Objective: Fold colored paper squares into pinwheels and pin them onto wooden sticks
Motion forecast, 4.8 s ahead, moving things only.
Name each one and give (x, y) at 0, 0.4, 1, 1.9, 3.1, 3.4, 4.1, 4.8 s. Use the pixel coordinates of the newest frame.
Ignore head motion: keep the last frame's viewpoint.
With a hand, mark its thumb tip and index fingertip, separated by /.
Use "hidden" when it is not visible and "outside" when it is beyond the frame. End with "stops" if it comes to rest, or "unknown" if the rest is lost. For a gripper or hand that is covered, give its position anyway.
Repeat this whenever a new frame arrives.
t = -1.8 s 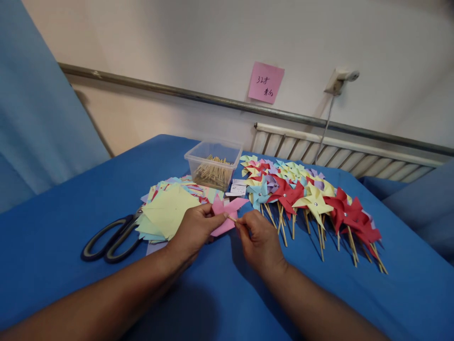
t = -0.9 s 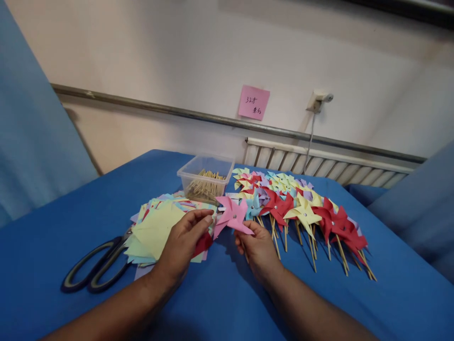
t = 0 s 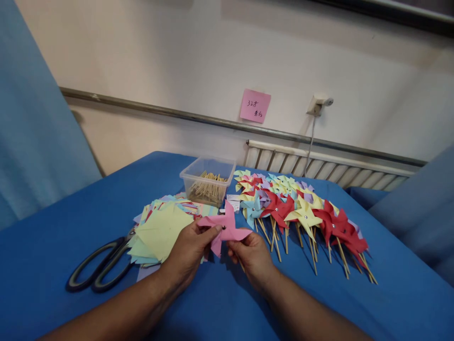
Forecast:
pink paper pinwheel on a stick: (224, 227) (223, 227) (232, 217) (287, 208) (286, 214) stops
pale yellow paper square: (163, 231) (163, 231) (163, 231) (163, 231) (163, 231) (163, 231) (163, 231) (176, 222)
left hand: (223, 225)/(224, 229) (225, 226)/(224, 230) (236, 215)/(221, 228) (257, 229)/(252, 225) (244, 262)/(251, 254) (231, 248)/(232, 252) (190, 228)/(185, 226) (175, 227)/(183, 220)
right hand: (226, 241)/(227, 239) (223, 238)/(227, 238) (232, 243)/(237, 243) (288, 229)/(287, 238) (237, 228)/(242, 236) (237, 235)/(241, 243) (228, 251)/(232, 257) (227, 256)/(229, 260)

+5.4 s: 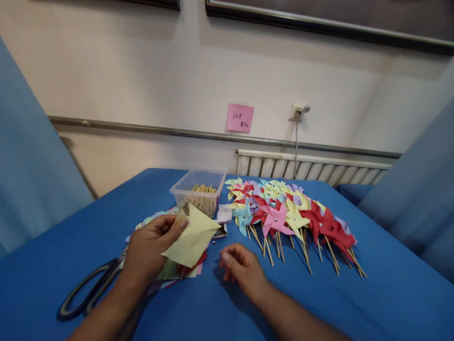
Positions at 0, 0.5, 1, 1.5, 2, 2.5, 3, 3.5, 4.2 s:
pale yellow paper square: (192, 237) (219, 252) (220, 245) (219, 246) (212, 244) (198, 239) (199, 240) (203, 248) (200, 241)
left hand: (189, 221)/(185, 223) (218, 235)/(217, 242) (226, 251)/(226, 240) (221, 240)/(224, 234) (217, 237)/(223, 239) (209, 233)/(213, 239) (209, 234)/(215, 239) (213, 241)/(219, 236) (210, 236)/(208, 232)
right hand: (221, 256)/(221, 258) (224, 259)/(219, 250) (228, 250)/(223, 251) (225, 253)/(221, 266) (233, 245)/(227, 271) (229, 252)/(231, 246) (232, 247)/(241, 231) (231, 251)/(235, 230) (226, 260)/(229, 233)

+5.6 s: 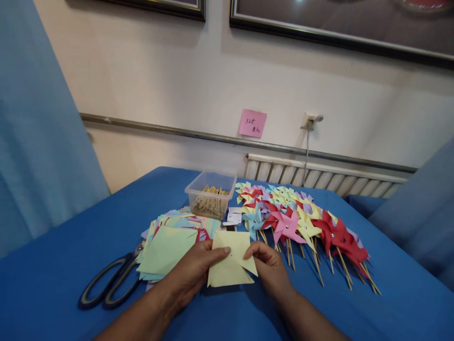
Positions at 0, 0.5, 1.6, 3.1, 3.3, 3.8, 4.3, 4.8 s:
pale yellow paper square: (231, 257) (223, 240) (236, 255) (241, 264) (240, 266) (246, 255) (242, 256) (241, 256)
left hand: (233, 248)/(239, 246) (224, 235)/(229, 235) (245, 256)/(242, 260) (241, 266)/(244, 252) (240, 268)/(245, 250) (247, 260)/(247, 253) (243, 256)/(244, 248) (245, 259)/(244, 249)
right hand: (244, 257)/(247, 259) (241, 276)/(230, 257) (244, 261)/(243, 264) (252, 247)/(251, 237) (241, 266)/(243, 244) (247, 251)/(252, 242) (248, 255)/(247, 243) (244, 256)/(244, 248)

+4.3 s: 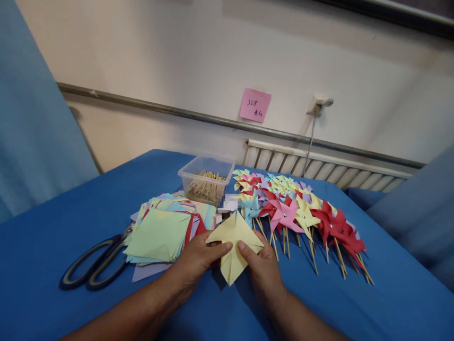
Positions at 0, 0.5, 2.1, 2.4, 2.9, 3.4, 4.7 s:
pale yellow paper square: (234, 243) (233, 244) (232, 244) (233, 245) (220, 234) (226, 240) (229, 240)
left hand: (235, 243)/(237, 236) (236, 247)/(236, 236) (236, 248)/(233, 234) (235, 248)/(233, 234) (223, 233)/(227, 221) (230, 244)/(231, 228) (234, 244)/(230, 232)
right hand: (240, 243)/(240, 231) (236, 244)/(236, 235) (235, 244)/(233, 233) (236, 243)/(233, 235) (230, 258)/(235, 232) (232, 250)/(234, 258) (233, 246)/(241, 259)

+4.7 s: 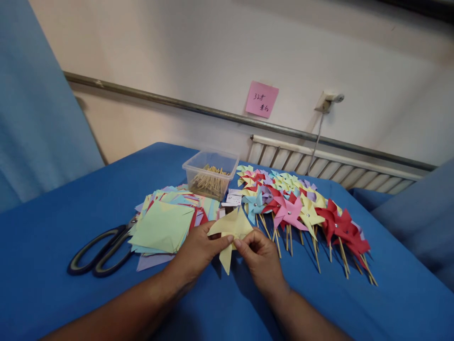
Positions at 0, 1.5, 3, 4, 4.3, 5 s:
pale yellow paper square: (232, 234) (232, 234) (233, 235) (234, 239) (234, 260) (245, 233)
left hand: (237, 238)/(234, 226) (236, 238)/(234, 227) (239, 240)/(234, 227) (240, 243)/(234, 231) (234, 262)/(236, 245) (236, 229)/(240, 227)
right hand: (237, 240)/(244, 253) (238, 245)/(241, 253) (240, 242)/(244, 254) (242, 238)/(248, 231) (236, 250)/(240, 232) (247, 227)/(253, 223)

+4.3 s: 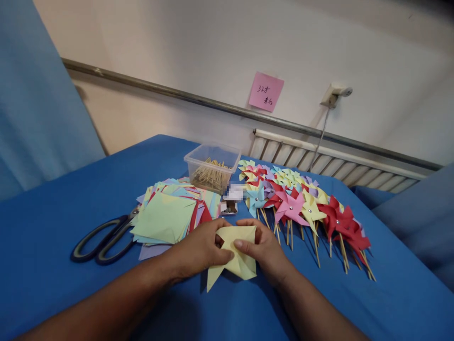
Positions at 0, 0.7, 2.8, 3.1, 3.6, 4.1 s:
pale yellow paper square: (235, 252) (245, 226) (234, 224) (234, 225) (236, 238) (238, 242)
left hand: (234, 254)/(236, 237) (237, 222)/(241, 220) (239, 227)/(237, 224) (239, 226)/(237, 226) (238, 241)/(241, 237) (238, 239)/(230, 240)
right hand: (236, 242)/(240, 225) (248, 221)/(254, 217) (237, 230)/(242, 239) (237, 230)/(241, 239) (245, 228)/(247, 218) (236, 234)/(240, 228)

